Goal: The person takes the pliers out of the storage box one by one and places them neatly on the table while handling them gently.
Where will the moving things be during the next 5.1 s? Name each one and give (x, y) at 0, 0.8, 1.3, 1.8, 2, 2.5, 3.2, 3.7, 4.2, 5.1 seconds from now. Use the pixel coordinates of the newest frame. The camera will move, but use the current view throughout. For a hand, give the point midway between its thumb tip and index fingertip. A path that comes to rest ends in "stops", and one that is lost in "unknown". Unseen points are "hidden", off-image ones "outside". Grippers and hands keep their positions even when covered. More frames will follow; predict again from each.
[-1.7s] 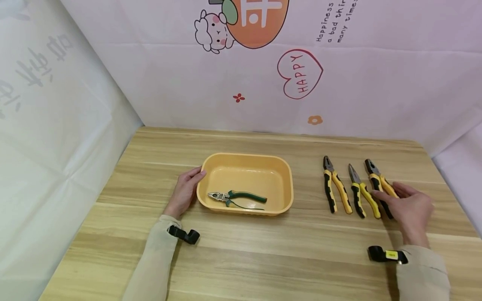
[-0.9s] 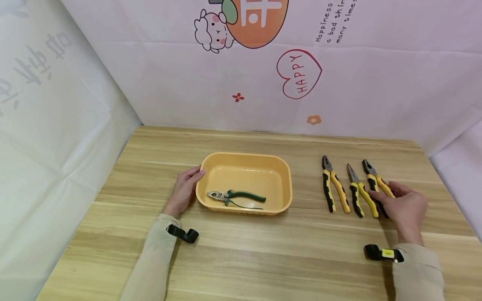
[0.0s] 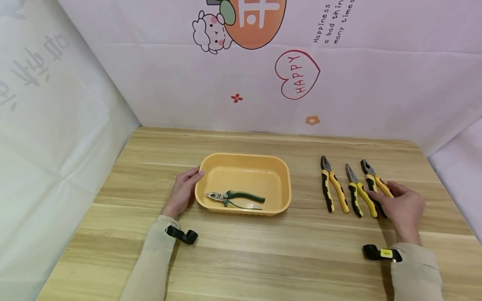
right hand: (382, 187) (384, 186) (386, 186) (391, 183) (392, 182) (388, 176) (372, 172) (358, 170) (343, 168) (311, 166)

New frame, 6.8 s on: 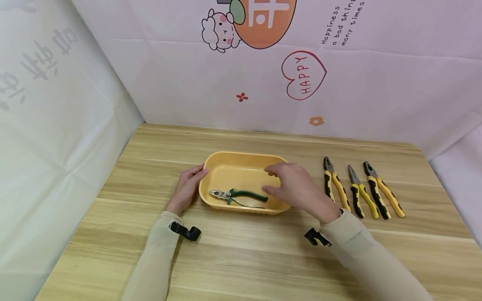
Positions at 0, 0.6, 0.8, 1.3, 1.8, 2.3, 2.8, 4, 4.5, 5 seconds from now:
right hand: (269, 180) (254, 185) (252, 187) (248, 194) (247, 198) (247, 199) (247, 200) (245, 196) stops

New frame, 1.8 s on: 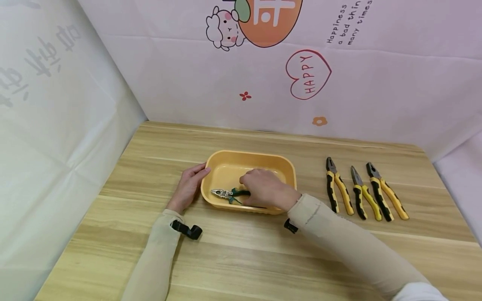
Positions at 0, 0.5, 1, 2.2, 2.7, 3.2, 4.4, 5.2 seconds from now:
green-handled pliers: (234, 196) (235, 196) (236, 194) (235, 190) (235, 189) (235, 189) (244, 175) (260, 172)
right hand: (249, 198) (249, 199) (249, 200) (247, 196) (246, 193) (247, 193) (255, 179) (273, 178)

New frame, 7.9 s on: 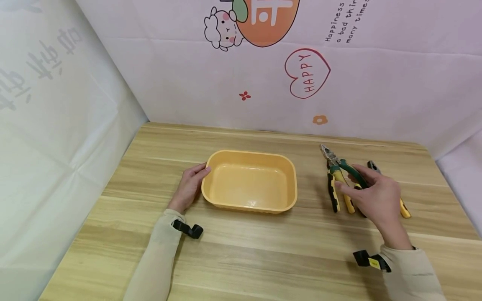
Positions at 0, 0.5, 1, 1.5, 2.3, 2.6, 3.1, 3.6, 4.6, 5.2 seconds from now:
green-handled pliers: (340, 167) (353, 168) (368, 168) (378, 170) (398, 175) (402, 177) (409, 181) stops
right hand: (349, 176) (363, 177) (377, 178) (387, 180) (406, 186) (413, 189) (420, 192) stops

